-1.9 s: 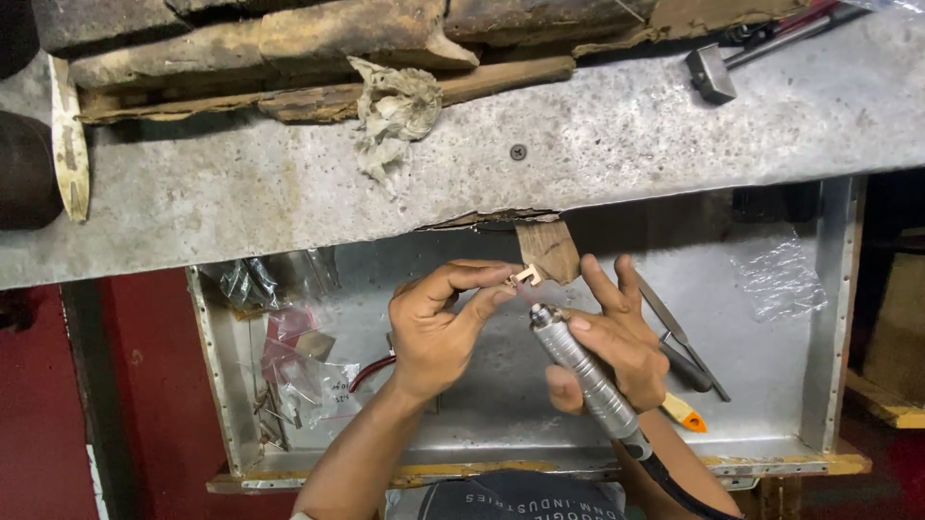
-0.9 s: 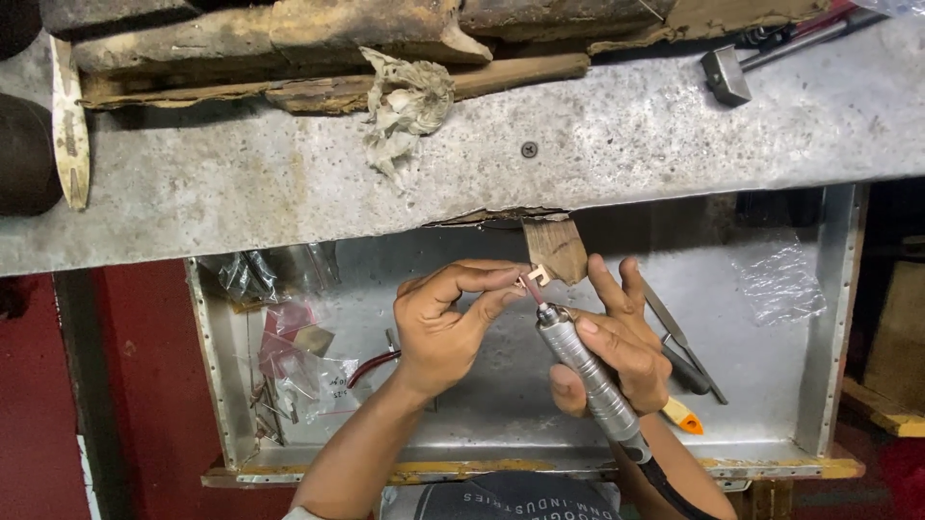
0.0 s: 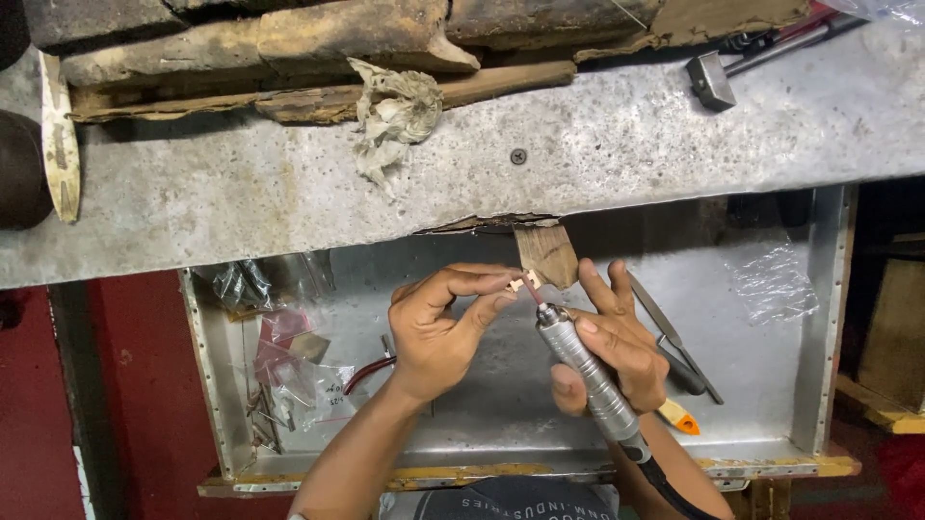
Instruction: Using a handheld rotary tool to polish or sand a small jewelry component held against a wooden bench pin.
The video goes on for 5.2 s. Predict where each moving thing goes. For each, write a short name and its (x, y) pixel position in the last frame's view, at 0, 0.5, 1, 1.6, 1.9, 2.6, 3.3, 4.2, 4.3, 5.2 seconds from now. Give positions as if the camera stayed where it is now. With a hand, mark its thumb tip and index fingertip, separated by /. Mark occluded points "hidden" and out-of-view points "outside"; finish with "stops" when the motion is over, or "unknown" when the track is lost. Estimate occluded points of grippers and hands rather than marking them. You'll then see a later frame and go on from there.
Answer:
silver rotary tool handpiece: (590, 374) (585, 375) (588, 369) (587, 368) (585, 370) (584, 369) (577, 369) (623, 377) (624, 380) (588, 382)
small gold jewelry component: (523, 282) (521, 278) (517, 277) (517, 277) (517, 276) (516, 276) (520, 278) (518, 342) (521, 346) (514, 283)
left hand: (511, 292)/(507, 280) (498, 278)/(499, 265) (499, 276)/(499, 265) (500, 274)/(500, 262) (501, 275)/(501, 264) (499, 281)/(498, 264) (500, 285)/(499, 268) (519, 364)/(500, 363) (518, 370)/(499, 369) (502, 302)/(491, 296)
right hand: (552, 373)/(574, 334) (551, 375)/(574, 334) (552, 368)/(575, 329) (554, 368)/(575, 326) (549, 368)/(569, 329) (562, 369)/(580, 324) (551, 375)/(567, 324) (592, 374)/(613, 326) (588, 376)/(615, 326) (559, 379)/(576, 338)

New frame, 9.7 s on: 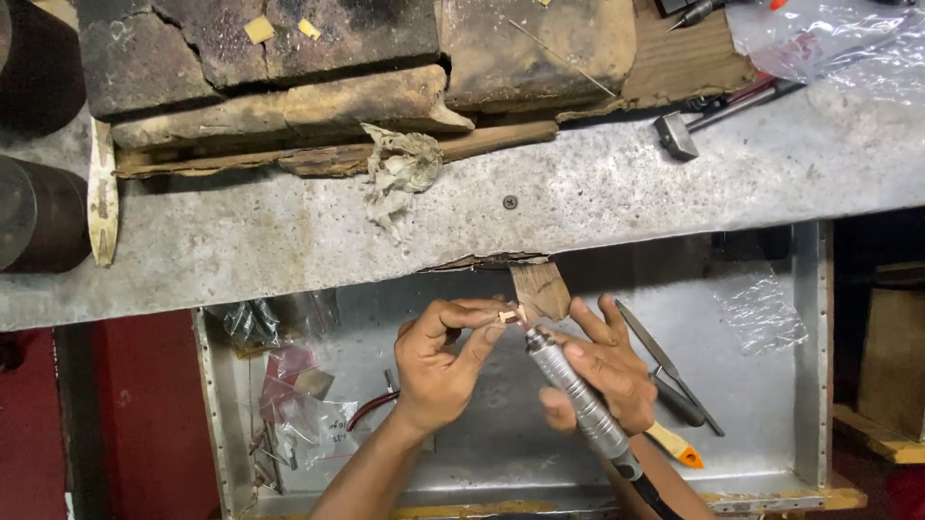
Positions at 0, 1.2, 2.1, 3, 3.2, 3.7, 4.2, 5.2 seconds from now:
silver rotary tool handpiece: (578, 394) (585, 392) (584, 413) (578, 409) (613, 404) (638, 403) (639, 399) (585, 403)
small gold jewelry component: (512, 315) (512, 315) (517, 319) (513, 323) (517, 331) (555, 381) (548, 374) (512, 319)
left hand: (499, 329)/(488, 322) (495, 328)/(487, 319) (514, 339)/(500, 336) (513, 332)/(495, 338) (511, 335)/(498, 333) (548, 384)/(542, 368) (560, 395)/(544, 354) (509, 326)/(505, 313)
right hand: (544, 397)/(567, 354) (553, 396)/(575, 349) (561, 423)/(576, 371) (548, 412)/(571, 366) (576, 429)/(608, 377) (579, 379)/(622, 379) (580, 375)/(626, 371) (554, 400)/(578, 366)

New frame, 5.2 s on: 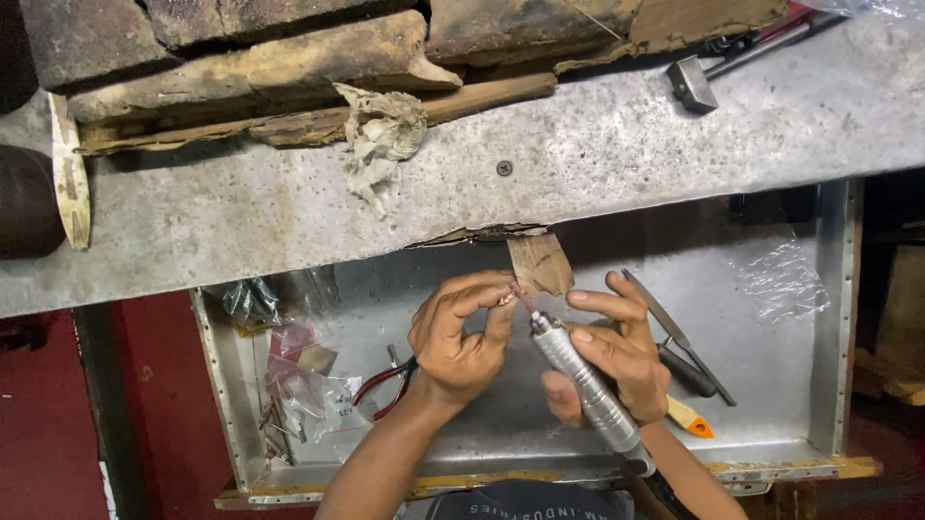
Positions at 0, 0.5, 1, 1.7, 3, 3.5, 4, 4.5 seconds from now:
silver rotary tool handpiece: (585, 384) (585, 386) (594, 388) (589, 382) (586, 385) (583, 387) (602, 384) (638, 391)
small gold jewelry component: (509, 296) (506, 294) (509, 301) (510, 301) (508, 300) (506, 303) (513, 308) (551, 352)
left hand: (505, 304)/(502, 290) (505, 302)/(501, 291) (513, 310)/(503, 295) (514, 303)/(504, 294) (511, 302)/(506, 294) (510, 302)/(504, 295) (510, 310)/(508, 298) (537, 362)/(528, 340)
right hand: (553, 381)/(578, 345) (554, 390)/(576, 345) (568, 386)/(587, 343) (556, 389)/(584, 343) (552, 389)/(581, 346) (550, 390)/(581, 348) (563, 392)/(601, 349) (575, 359)/(613, 365)

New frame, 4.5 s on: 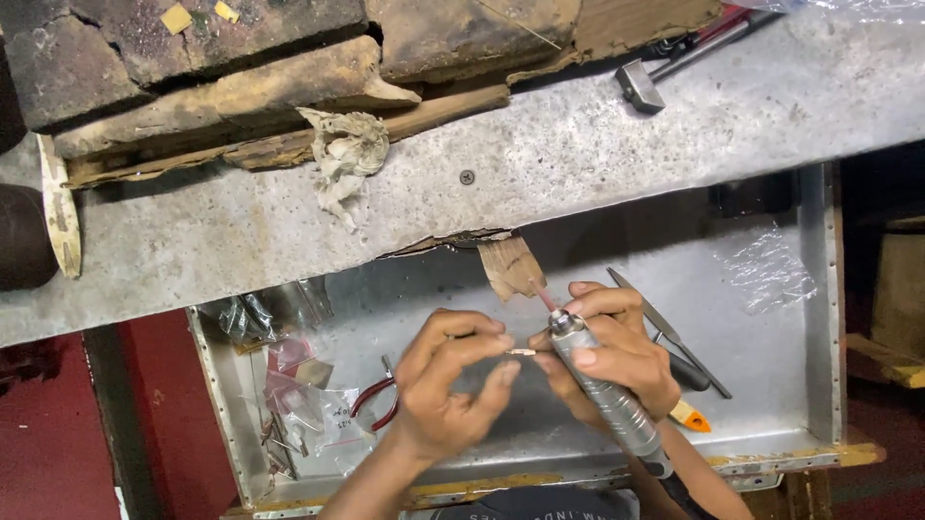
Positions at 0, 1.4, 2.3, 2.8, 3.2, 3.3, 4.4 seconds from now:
silver rotary tool handpiece: (606, 384) (565, 387) (606, 380) (606, 380) (570, 420) (558, 422) (608, 385)
small gold jewelry component: (522, 351) (491, 306) (507, 360) (515, 364) (484, 318) (483, 321) (516, 365)
left hand: (510, 361)/(501, 341) (488, 304)/(482, 310) (518, 368)/(512, 354) (521, 371)/(515, 359) (486, 322)/(477, 318) (485, 325)/(478, 322) (522, 370)/(517, 354)
right hand: (548, 357)/(578, 360) (535, 386)/(547, 343) (536, 367)/(579, 353) (540, 354)/(579, 347) (528, 420)/(540, 385) (511, 423)/(520, 387) (537, 376)/(570, 356)

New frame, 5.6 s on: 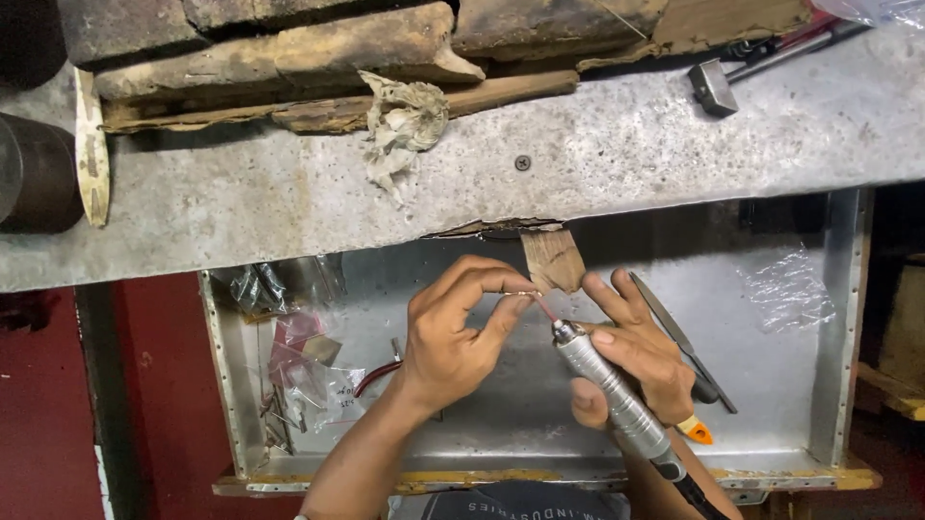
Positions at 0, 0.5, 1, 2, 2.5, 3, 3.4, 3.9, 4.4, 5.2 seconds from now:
silver rotary tool handpiece: (611, 390) (606, 388) (603, 390) (610, 381) (605, 384) (607, 380) (583, 382) (588, 374) (696, 380) (691, 267)
small gold jewelry component: (525, 293) (525, 290) (527, 290) (526, 293) (527, 292) (528, 293) (527, 286) (522, 287) (508, 310) (479, 464)
left hand: (526, 294)/(528, 286) (524, 292)/(526, 284) (520, 294)/(526, 284) (523, 293)/(526, 286) (516, 290)/(525, 279) (514, 295)/(527, 283) (523, 294)/(527, 286) (522, 297)/(525, 292) (511, 316)/(507, 303) (483, 492)/(469, 452)
right hand: (583, 388)/(599, 342) (579, 386)/(595, 342) (576, 395)/(589, 343) (583, 386)/(602, 336) (577, 386)/(592, 338) (580, 381)/(593, 336) (542, 387)/(573, 339) (547, 380)/(578, 333) (690, 404)/(684, 318) (697, 304)/(680, 281)

